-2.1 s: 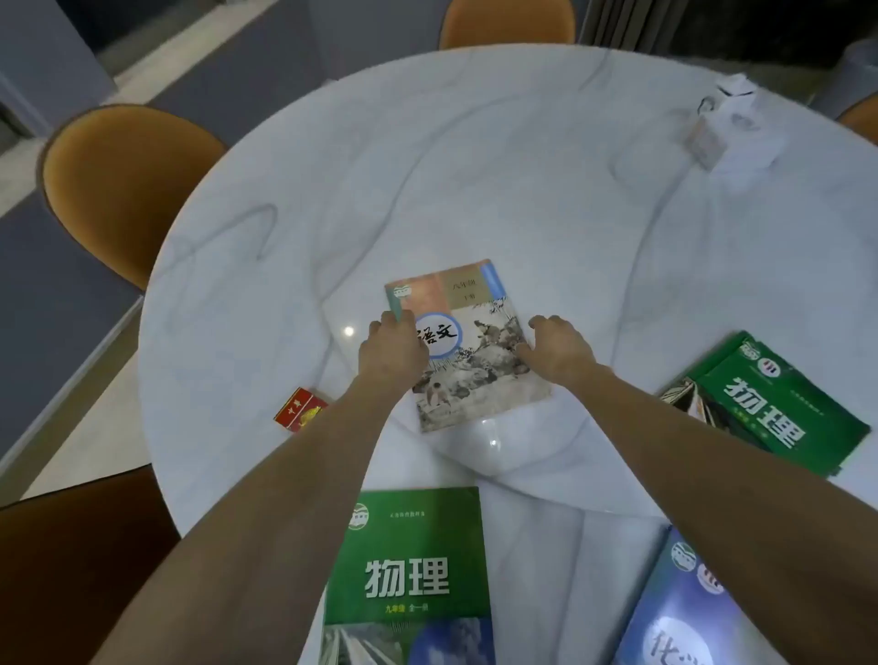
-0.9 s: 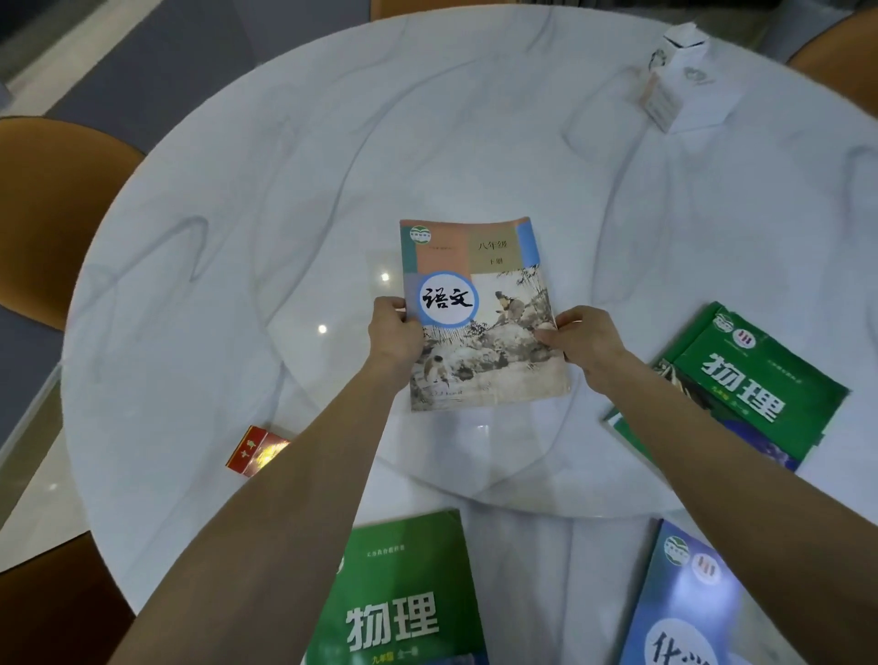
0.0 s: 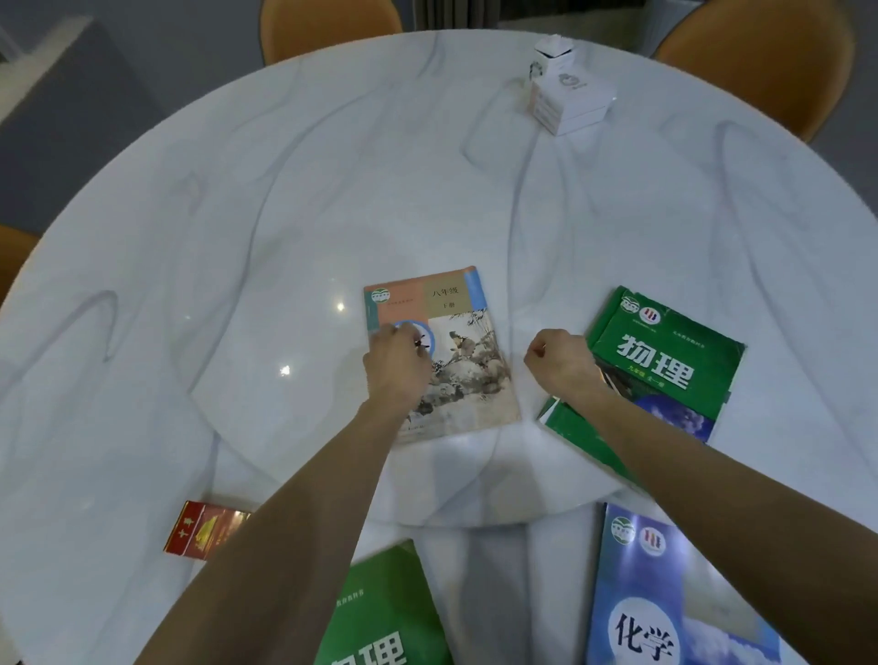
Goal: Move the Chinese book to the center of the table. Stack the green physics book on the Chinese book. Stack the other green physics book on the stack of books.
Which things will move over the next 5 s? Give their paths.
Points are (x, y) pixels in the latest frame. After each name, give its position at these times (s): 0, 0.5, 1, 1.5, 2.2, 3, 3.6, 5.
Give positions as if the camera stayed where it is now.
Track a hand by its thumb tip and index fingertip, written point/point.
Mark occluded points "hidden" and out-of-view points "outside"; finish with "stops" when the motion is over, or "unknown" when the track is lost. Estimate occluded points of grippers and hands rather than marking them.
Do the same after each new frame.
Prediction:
dark green physics textbook: (645, 387) (645, 387) (657, 395) (638, 376) (457, 334) (436, 349) (432, 353) (423, 439)
left hand: (420, 345)/(418, 336) (575, 359)/(569, 345) (595, 373)/(573, 356) (566, 360)/(561, 354) (394, 343)/(390, 335) (382, 366)/(375, 371) (378, 368)/(369, 368) outside
right hand: (541, 352)/(538, 359) (672, 395)/(684, 388) (698, 428)/(720, 413) (699, 393)/(700, 365) (510, 326)/(507, 308) (493, 341)/(494, 341) (489, 343)/(494, 335) outside

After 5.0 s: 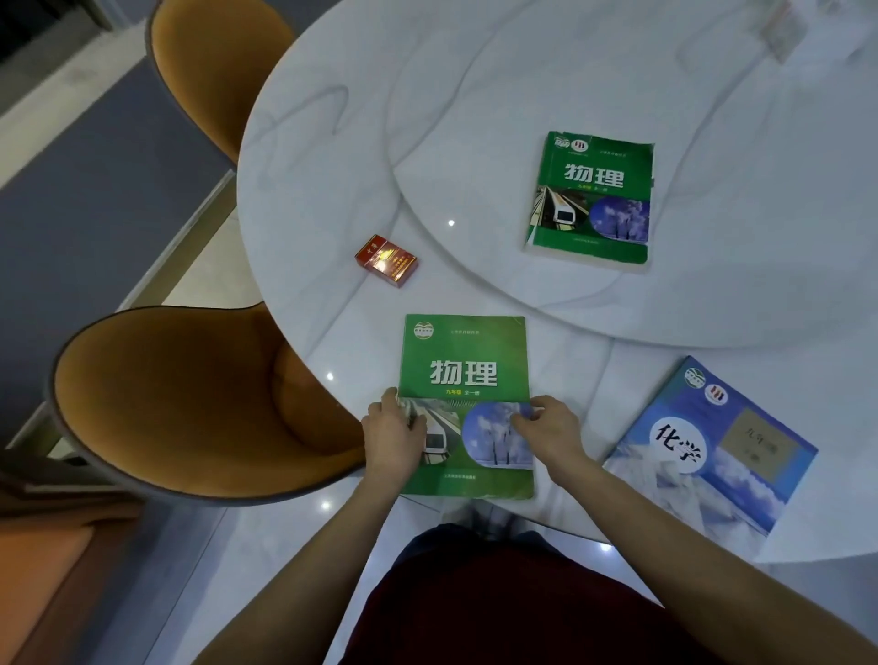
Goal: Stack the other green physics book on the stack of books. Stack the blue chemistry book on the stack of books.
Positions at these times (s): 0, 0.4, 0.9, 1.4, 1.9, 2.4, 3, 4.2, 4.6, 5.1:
lighter green physics textbook: (465, 404) (466, 411) (541, 324) (601, 226) (602, 197) (601, 205) (597, 201) (600, 193) stops
blue chemistry textbook: (707, 459) (707, 459) (707, 459) (707, 459) (707, 459) (707, 459) (707, 459) (707, 459) (688, 480) (700, 493)
left hand: (416, 413)/(398, 395) (411, 402)/(418, 389) (483, 308)/(497, 292) (551, 195)/(558, 183) (555, 167)/(554, 163) (553, 179)/(546, 185) (553, 184)/(537, 197) (685, 350)/(678, 340) (680, 437)/(680, 412) (663, 439)/(666, 435)
right hand: (515, 417)/(525, 411) (523, 419)/(527, 420) (625, 325)/(626, 321) (683, 226)/(679, 218) (663, 201)/(658, 198) (666, 208)/(656, 207) (664, 206)/(655, 210) (769, 402)/(768, 405) (777, 511)/(786, 503) (773, 552)/(776, 551)

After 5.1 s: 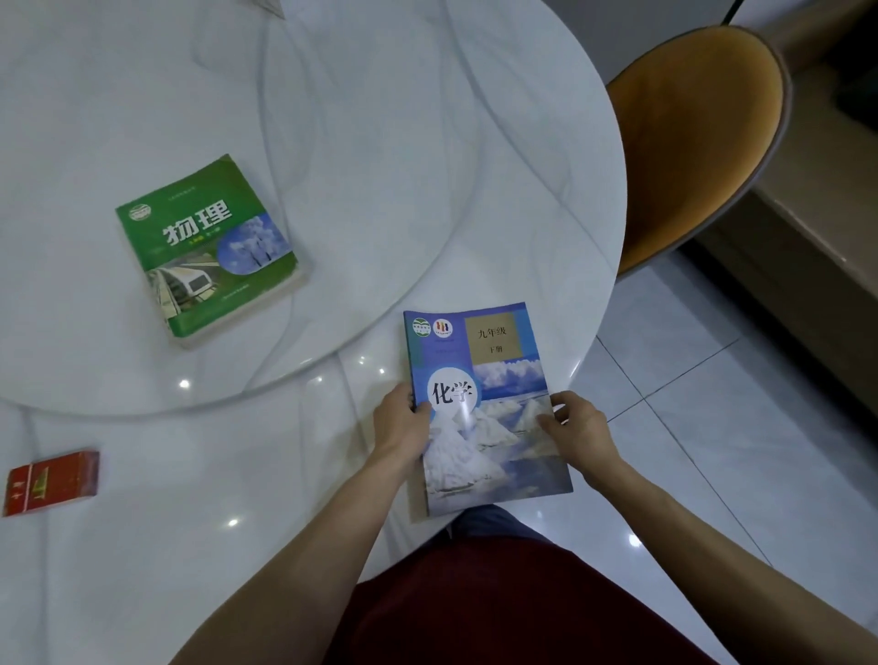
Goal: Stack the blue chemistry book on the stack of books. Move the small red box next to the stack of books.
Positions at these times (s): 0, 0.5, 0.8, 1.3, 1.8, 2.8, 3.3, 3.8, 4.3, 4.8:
blue chemistry textbook: (484, 406) (432, 341) (345, 276) (231, 223) (213, 239) stops
small red box: (51, 483) (51, 483) (51, 483) (51, 483) (51, 483) (51, 483) (51, 483) (51, 483) (56, 479) (28, 449)
left hand: (420, 405)/(423, 396) (354, 342)/(355, 321) (267, 290)/(264, 269) (147, 246)/(147, 234) (138, 255)/(143, 248) (148, 265)/(149, 270) (68, 301)/(69, 302) (13, 416)/outside (89, 471)/(22, 479) (57, 449)/outside
right hand: (540, 412)/(545, 404) (490, 338)/(491, 332) (405, 269)/(410, 263) (274, 194)/(284, 191) (261, 214)/(267, 213) (266, 217)/(276, 222) (154, 236)/(162, 230) (41, 359)/(52, 347) (45, 457)/(56, 448) (23, 432)/(33, 430)

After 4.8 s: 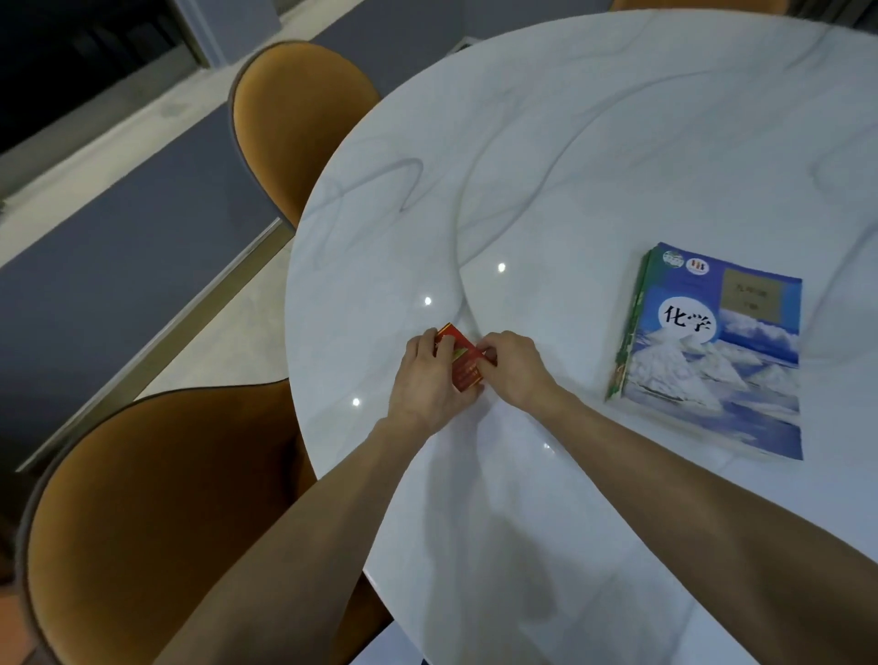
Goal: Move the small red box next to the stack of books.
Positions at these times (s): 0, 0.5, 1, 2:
small red box: (461, 357) (659, 339) outside outside
left hand: (481, 383)/(451, 339) (689, 383)/(669, 316) outside outside
right hand: (482, 354)/(478, 351) (701, 348)/(692, 344) outside outside

